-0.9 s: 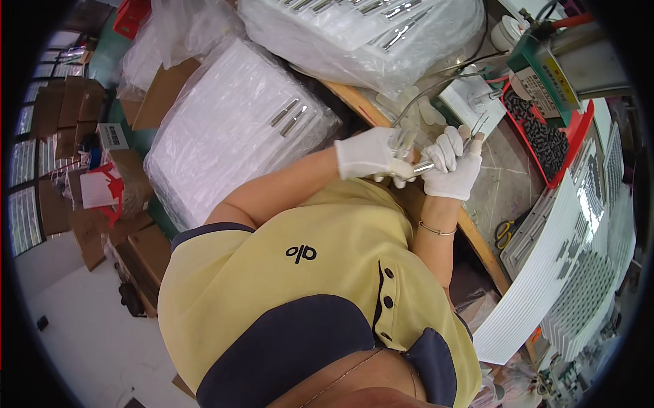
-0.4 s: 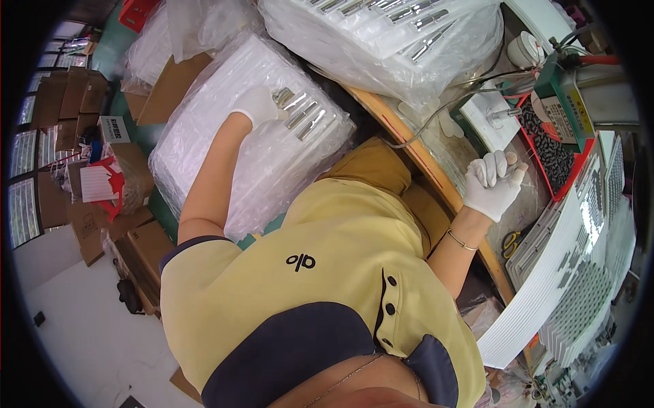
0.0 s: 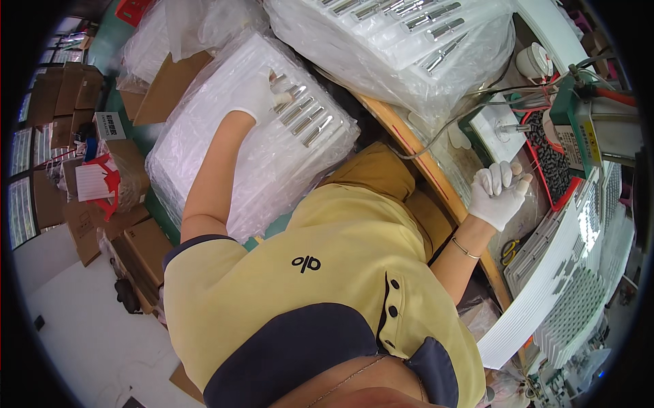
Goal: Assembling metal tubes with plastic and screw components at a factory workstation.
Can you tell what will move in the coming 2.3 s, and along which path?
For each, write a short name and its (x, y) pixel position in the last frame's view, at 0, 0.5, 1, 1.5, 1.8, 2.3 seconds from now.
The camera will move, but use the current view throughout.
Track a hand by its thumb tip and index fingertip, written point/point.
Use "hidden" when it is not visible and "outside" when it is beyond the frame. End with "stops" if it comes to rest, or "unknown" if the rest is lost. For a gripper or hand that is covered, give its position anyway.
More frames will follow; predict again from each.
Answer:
bunch of shiny metal tubes: (282, 91) (274, 79) (288, 82) stops
metal tweezers: (516, 178) (524, 187) (525, 201) (536, 211) (540, 208) (545, 213)
left hand: (290, 98)/(272, 77) (245, 60)/(244, 57) (257, 61)/(249, 51) (222, 74)/(219, 66) (234, 9)/(242, 14) outside
right hand: (531, 174)/(520, 172) (539, 183)/(527, 181) (542, 196)/(531, 192) (546, 211)/(536, 205) (545, 212)/(538, 194) (547, 221)/(540, 207)

